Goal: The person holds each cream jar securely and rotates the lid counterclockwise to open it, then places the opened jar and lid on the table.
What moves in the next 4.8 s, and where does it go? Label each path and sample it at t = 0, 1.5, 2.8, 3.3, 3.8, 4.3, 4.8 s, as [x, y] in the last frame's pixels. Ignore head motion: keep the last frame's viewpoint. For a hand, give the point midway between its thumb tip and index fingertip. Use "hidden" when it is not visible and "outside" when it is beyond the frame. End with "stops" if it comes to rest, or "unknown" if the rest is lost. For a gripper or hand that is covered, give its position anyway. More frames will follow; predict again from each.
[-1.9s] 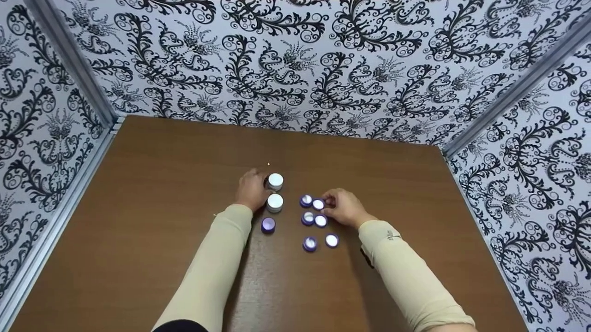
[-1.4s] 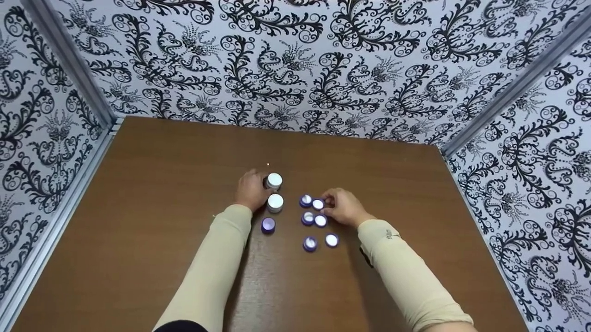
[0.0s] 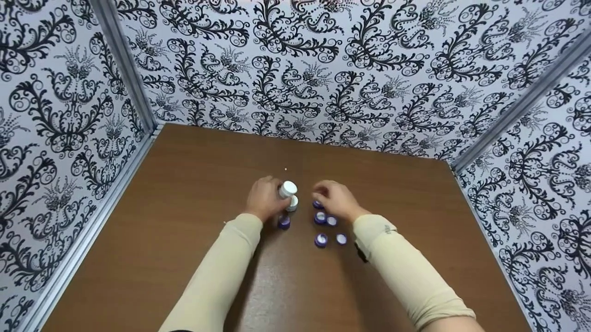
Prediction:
white cream jar: [284, 192] [296, 204] stops
white jar lid: [289, 187] [305, 200] stops
left hand: [287, 196] [304, 208] stops
right hand: [316, 195] [311, 204] stops

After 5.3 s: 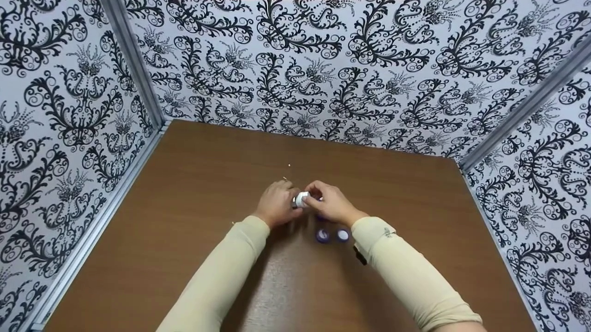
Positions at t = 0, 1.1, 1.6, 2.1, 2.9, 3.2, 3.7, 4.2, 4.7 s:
white cream jar: [295, 201] [296, 201] [295, 201] [295, 201] [296, 197] [295, 193] [293, 186] [289, 184] [286, 184]
left hand: [301, 204] [302, 204] [302, 204] [301, 204] [301, 201] [298, 197] [294, 191] [291, 187] [288, 188]

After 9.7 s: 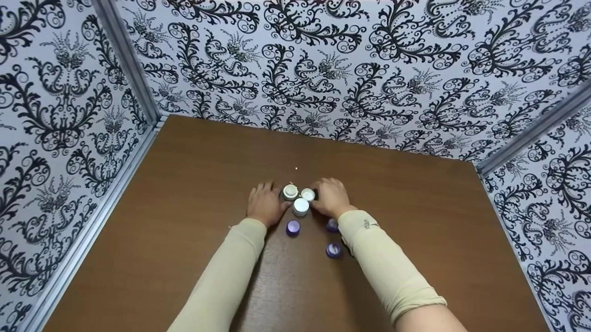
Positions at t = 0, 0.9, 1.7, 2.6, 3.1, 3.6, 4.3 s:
white cream jar: [300, 210] [299, 209] [300, 208] [289, 207] [290, 217] [293, 222] [298, 222]
white jar lid: [301, 205] [301, 204] [302, 202] [291, 202] [294, 212] [297, 217] [303, 218]
left hand: [287, 197] [298, 213] [300, 210] [290, 210] [292, 220] [295, 227] [301, 228]
right hand: [313, 198] [313, 199] [313, 199] [307, 194] [297, 220] [302, 224] [309, 225]

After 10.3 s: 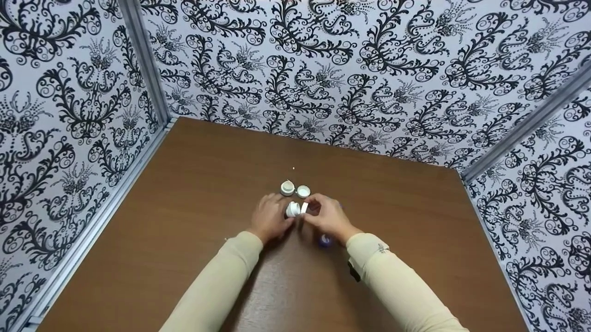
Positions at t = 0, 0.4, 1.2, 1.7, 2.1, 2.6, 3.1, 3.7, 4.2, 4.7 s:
white cream jar: [292, 210] [290, 209] [288, 208] [287, 206] stops
left hand: [294, 213] [292, 213] [291, 212] [290, 211] [288, 211] [286, 209] stops

